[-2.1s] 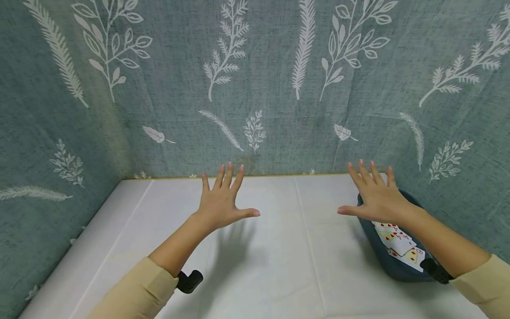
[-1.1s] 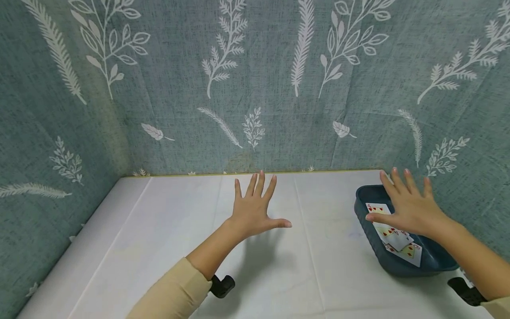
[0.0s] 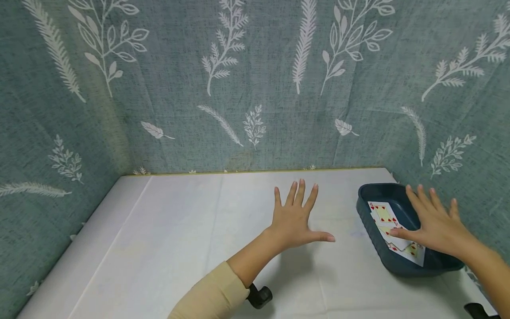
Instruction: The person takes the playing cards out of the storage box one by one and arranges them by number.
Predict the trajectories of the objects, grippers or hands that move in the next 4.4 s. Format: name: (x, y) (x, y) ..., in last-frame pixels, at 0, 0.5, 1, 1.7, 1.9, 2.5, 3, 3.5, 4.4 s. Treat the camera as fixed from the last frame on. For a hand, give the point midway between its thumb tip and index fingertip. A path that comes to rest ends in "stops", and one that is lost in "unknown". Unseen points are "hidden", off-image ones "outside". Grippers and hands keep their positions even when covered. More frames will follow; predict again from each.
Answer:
dark teal plastic storage box: (405, 229) (405, 229) (405, 229) (405, 229) (405, 229) (404, 229) (406, 229) (404, 229) (393, 226)
four of hearts playing card: (386, 229) (386, 229) (386, 229) (386, 229) (386, 229) (387, 230) (387, 230) (385, 230) (375, 228)
right hand: (391, 207) (404, 210) (415, 217) (429, 229) (432, 231) (426, 231) (426, 232) (426, 233) (417, 232)

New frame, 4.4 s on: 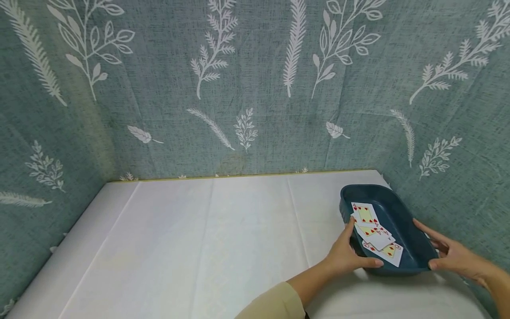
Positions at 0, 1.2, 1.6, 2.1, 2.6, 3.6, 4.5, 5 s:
dark teal plastic storage box: (385, 229) (363, 227) (357, 227) (345, 226) (334, 227) (314, 226) (300, 225) (293, 225)
four of hearts playing card: (365, 214) (345, 213) (339, 213) (328, 212) (320, 213) (301, 212) (290, 211) (284, 211)
four of hearts playing card: (368, 230) (346, 229) (339, 229) (328, 228) (319, 228) (300, 228) (287, 226) (280, 226)
left hand: (358, 234) (335, 235) (328, 236) (317, 235) (306, 236) (285, 236) (271, 234) (263, 235)
right hand: (408, 233) (383, 231) (376, 232) (365, 232) (354, 232) (334, 234) (319, 233) (311, 233)

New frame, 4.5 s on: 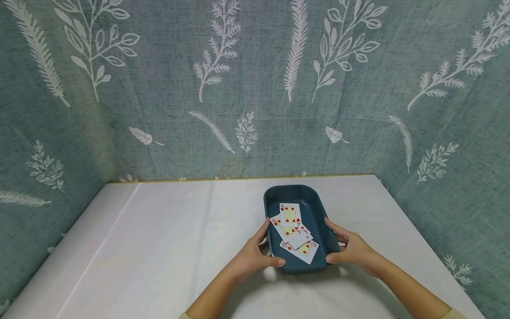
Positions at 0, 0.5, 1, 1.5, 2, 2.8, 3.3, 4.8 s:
dark teal plastic storage box: (300, 228) (292, 228) (289, 227) stops
four of hearts playing card: (290, 214) (283, 214) stops
four of hearts playing card: (287, 229) (280, 228) (278, 228) stops
left hand: (270, 236) (263, 237) (260, 237) (258, 237) (257, 236) (250, 219) (259, 202) (273, 206)

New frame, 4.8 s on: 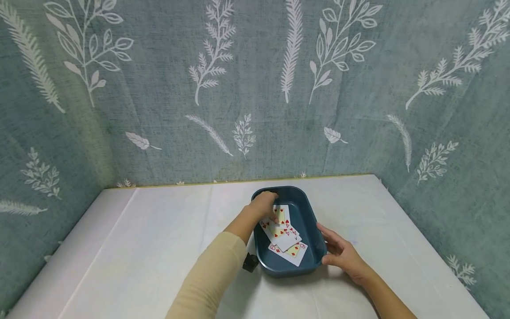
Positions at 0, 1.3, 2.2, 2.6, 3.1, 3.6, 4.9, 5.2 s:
four of hearts playing card: (280, 216) (280, 223) (276, 202) (256, 196) (234, 198) (233, 208) (238, 211) (238, 211)
left hand: (272, 208) (271, 215) (264, 190) (245, 185) (224, 187) (225, 197) (228, 202) (228, 203)

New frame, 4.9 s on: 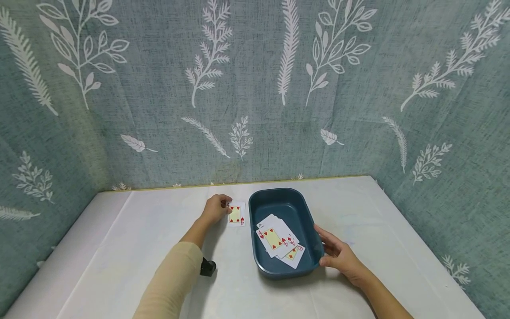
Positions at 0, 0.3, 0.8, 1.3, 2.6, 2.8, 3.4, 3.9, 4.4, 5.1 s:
four of hearts playing card: (273, 239) (273, 239) (273, 239) (273, 239) (274, 239) (275, 239) (280, 234) (282, 228) stops
left hand: (225, 205) (225, 206) (223, 205) (228, 199) (273, 236) (272, 240) (278, 237) (280, 230) (283, 227) (281, 221)

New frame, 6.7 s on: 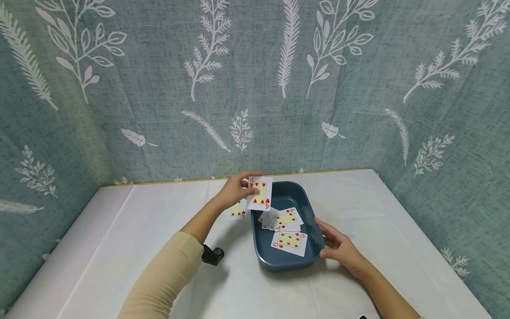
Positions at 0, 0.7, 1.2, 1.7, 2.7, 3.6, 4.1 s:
four of hearts playing card: (259, 192) (232, 193) (216, 196) (211, 202) (213, 209) stops
left hand: (255, 182) (227, 182) (212, 186) (207, 193) (208, 200) (208, 197) (217, 188)

